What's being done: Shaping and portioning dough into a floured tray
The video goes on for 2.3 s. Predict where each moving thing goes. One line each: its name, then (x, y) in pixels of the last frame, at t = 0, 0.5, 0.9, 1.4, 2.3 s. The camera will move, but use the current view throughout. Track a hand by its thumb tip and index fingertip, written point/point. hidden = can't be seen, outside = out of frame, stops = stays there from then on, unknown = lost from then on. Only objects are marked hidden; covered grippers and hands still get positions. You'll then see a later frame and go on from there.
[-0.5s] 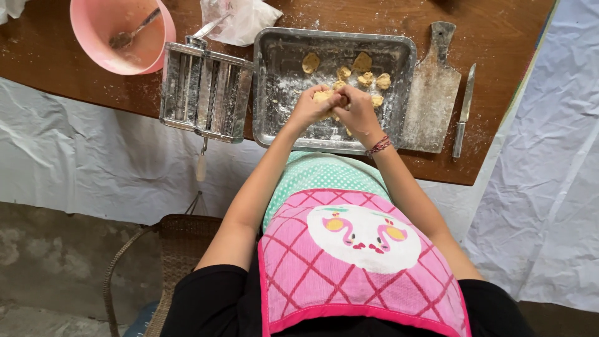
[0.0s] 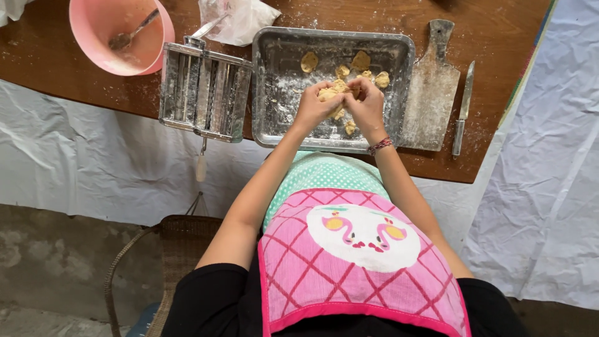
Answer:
large lump of yellow dough: (330, 93) (296, 86) (277, 81) (272, 86) (272, 86)
small piece of yellow dough: hidden (382, 89) (362, 85) (349, 89) (356, 88)
left hand: (348, 99)/(341, 90) (307, 82)/(303, 79) (294, 90)/(282, 78) (351, 83)/(348, 86) (347, 84)/(354, 83)
right hand: (346, 95)/(345, 87) (385, 82)/(387, 80) (364, 87)/(367, 78) (358, 82)/(351, 80) (347, 95)/(352, 83)

